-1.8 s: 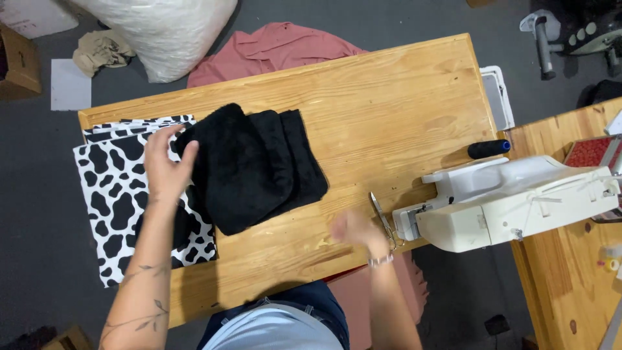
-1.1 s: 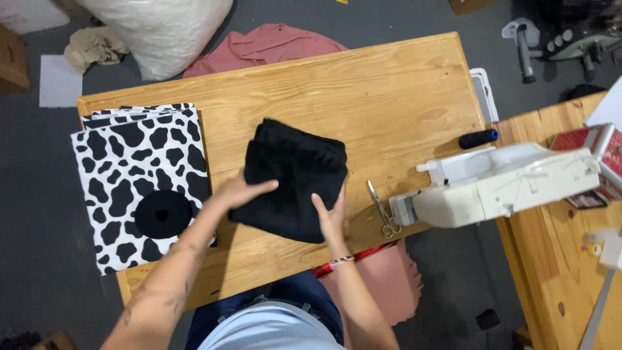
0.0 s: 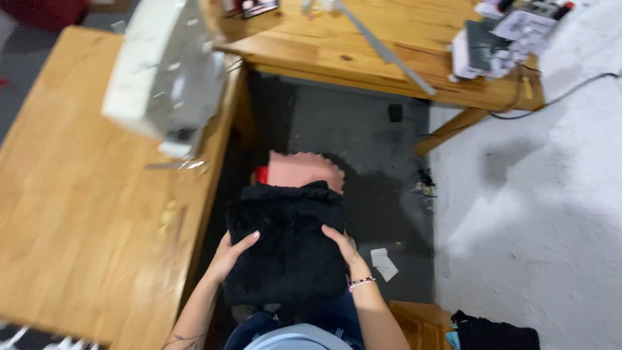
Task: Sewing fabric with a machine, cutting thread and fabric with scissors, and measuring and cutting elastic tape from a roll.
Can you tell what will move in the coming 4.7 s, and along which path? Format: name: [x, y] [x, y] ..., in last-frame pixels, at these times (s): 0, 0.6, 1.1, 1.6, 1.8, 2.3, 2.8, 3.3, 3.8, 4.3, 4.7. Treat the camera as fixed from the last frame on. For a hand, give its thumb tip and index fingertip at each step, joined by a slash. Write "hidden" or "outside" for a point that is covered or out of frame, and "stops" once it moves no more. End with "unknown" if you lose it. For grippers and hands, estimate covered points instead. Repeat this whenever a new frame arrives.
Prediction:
stack of black plush fabric pieces: [287, 245] [425, 18] [410, 44] stops
left hand: [256, 235]/[253, 227] [357, 153]/[358, 157] [334, 178]/[334, 183] [256, 249]/[250, 246] [172, 308]/[163, 307] outside outside outside outside outside outside
right hand: [325, 225]/[320, 219] [454, 41]/[445, 45] [386, 91]/[392, 90] [284, 203]/[281, 202] [264, 211]/[263, 207] [160, 341]/[155, 341] outside/[80, 334] outside outside outside outside

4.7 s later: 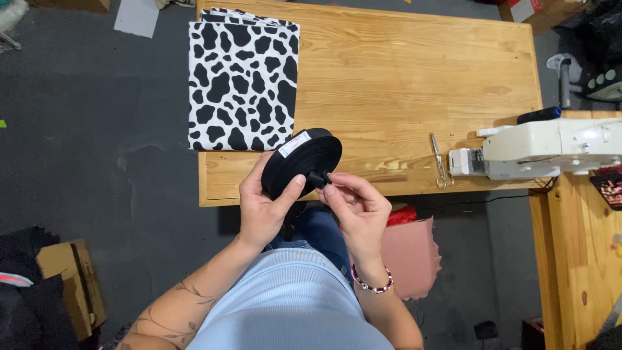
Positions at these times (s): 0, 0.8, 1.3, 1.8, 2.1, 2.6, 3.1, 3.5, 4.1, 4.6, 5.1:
roll of black elastic tape: [302, 165] [315, 163] [322, 174] [352, 171] [358, 171] [360, 171] [363, 171] [363, 172] [360, 174] [355, 173] [354, 173]
left hand: [302, 176]/[297, 161] [314, 174]/[307, 157] [328, 170]/[318, 164] [357, 175]/[340, 163] [357, 169]/[360, 154] [362, 173]/[371, 169] [362, 173]/[366, 166] [368, 171]/[372, 167] [371, 172]/[376, 168] [370, 173]/[375, 170] [362, 177]/[370, 173]
right hand: [326, 188]/[331, 176] [340, 187]/[343, 177] [342, 173]/[346, 167] [361, 177]/[364, 173] [361, 176]/[363, 176] [364, 174]/[366, 174] [367, 173]/[372, 170] [374, 172]/[378, 169] [376, 173]/[378, 169] [370, 180]/[372, 173] [368, 177]/[372, 172]

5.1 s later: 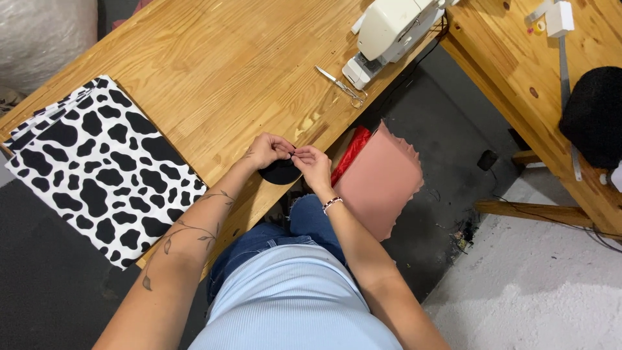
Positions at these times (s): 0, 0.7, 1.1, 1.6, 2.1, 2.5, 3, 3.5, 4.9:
left hand: [290, 159]/[294, 149] [289, 161]/[293, 151] [287, 164]/[291, 154] [282, 166]/[282, 163] [282, 165]/[283, 164] [282, 164]/[281, 164] [281, 163]/[280, 164] [281, 164]/[280, 163] [280, 175]/[278, 170]
right hand: [293, 158]/[293, 150] [293, 159]/[296, 152] [293, 163]/[295, 154] [294, 168]/[289, 162] [287, 173]/[285, 168] [286, 171]/[282, 165] [285, 173]/[282, 166] [284, 175]/[289, 168] [279, 171]/[282, 160]

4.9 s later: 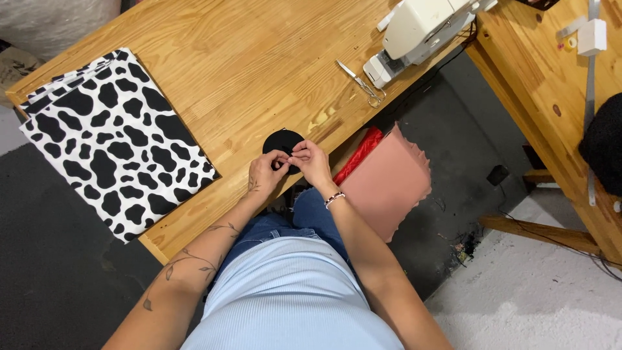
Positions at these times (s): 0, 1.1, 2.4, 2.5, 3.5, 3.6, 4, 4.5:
left hand: [290, 165]/[289, 159] [285, 148]/[289, 144] [285, 151]/[286, 139] [285, 151]/[285, 140] [290, 154]/[288, 140] [289, 153]/[287, 139] [288, 152]/[287, 140] [294, 152]/[286, 139]
right hand: [289, 160]/[294, 150] [293, 156]/[291, 148] [290, 151]/[288, 139] [290, 150]/[288, 139] stops

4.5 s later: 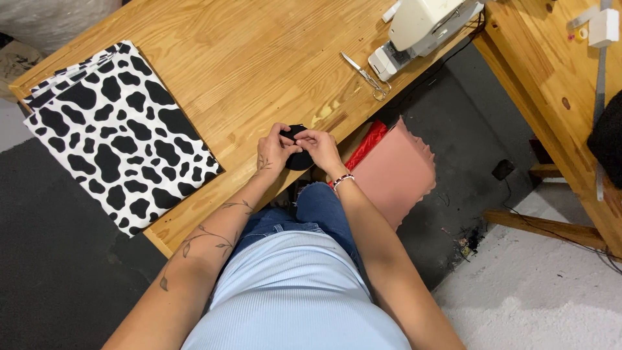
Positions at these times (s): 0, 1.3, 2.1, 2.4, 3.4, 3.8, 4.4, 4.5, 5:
left hand: [297, 147]/[289, 133] [287, 154]/[296, 144] [307, 176]/[308, 146] [303, 173]/[305, 151] [291, 155]/[297, 140] [300, 157]/[300, 154] [306, 180]/[295, 132] [310, 172]/[296, 128] [295, 150]/[306, 131]
right hand: [296, 143]/[294, 136] [313, 153]/[307, 142] [315, 152]/[310, 145] [312, 154]/[308, 148] [313, 152]/[310, 146] [313, 152]/[309, 146] [317, 152]/[320, 151] [317, 148]/[318, 147] [335, 143]/[343, 129]

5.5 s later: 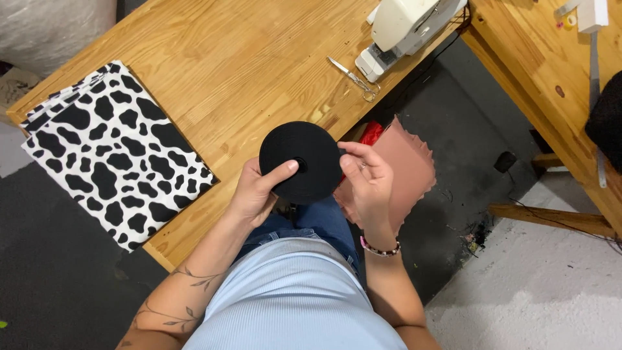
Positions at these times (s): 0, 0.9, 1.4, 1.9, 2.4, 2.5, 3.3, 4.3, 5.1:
roll of black elastic tape: [300, 162] [299, 181] [298, 173] [259, 144] [255, 154] stops
silver metal scissors: [354, 78] [354, 78] [354, 78] [354, 78] [354, 78] [354, 78] [353, 79] [340, 114] [331, 112]
left hand: [295, 162]/[297, 154] [309, 198]/[295, 167] [309, 184]/[310, 165] [266, 164]/[263, 159] [277, 151]/[274, 147] [265, 138]/[268, 135] [290, 149]/[279, 138] [264, 153]/[262, 140] [270, 173]/[257, 142]
right hand: [343, 155]/[342, 142] [347, 181]/[347, 178] [340, 167]/[333, 171] [329, 126]/[328, 125] [290, 145]/[286, 141] [287, 149]/[280, 147] [362, 102]/[363, 98] [355, 132]/[357, 128] [325, 132]/[344, 130]

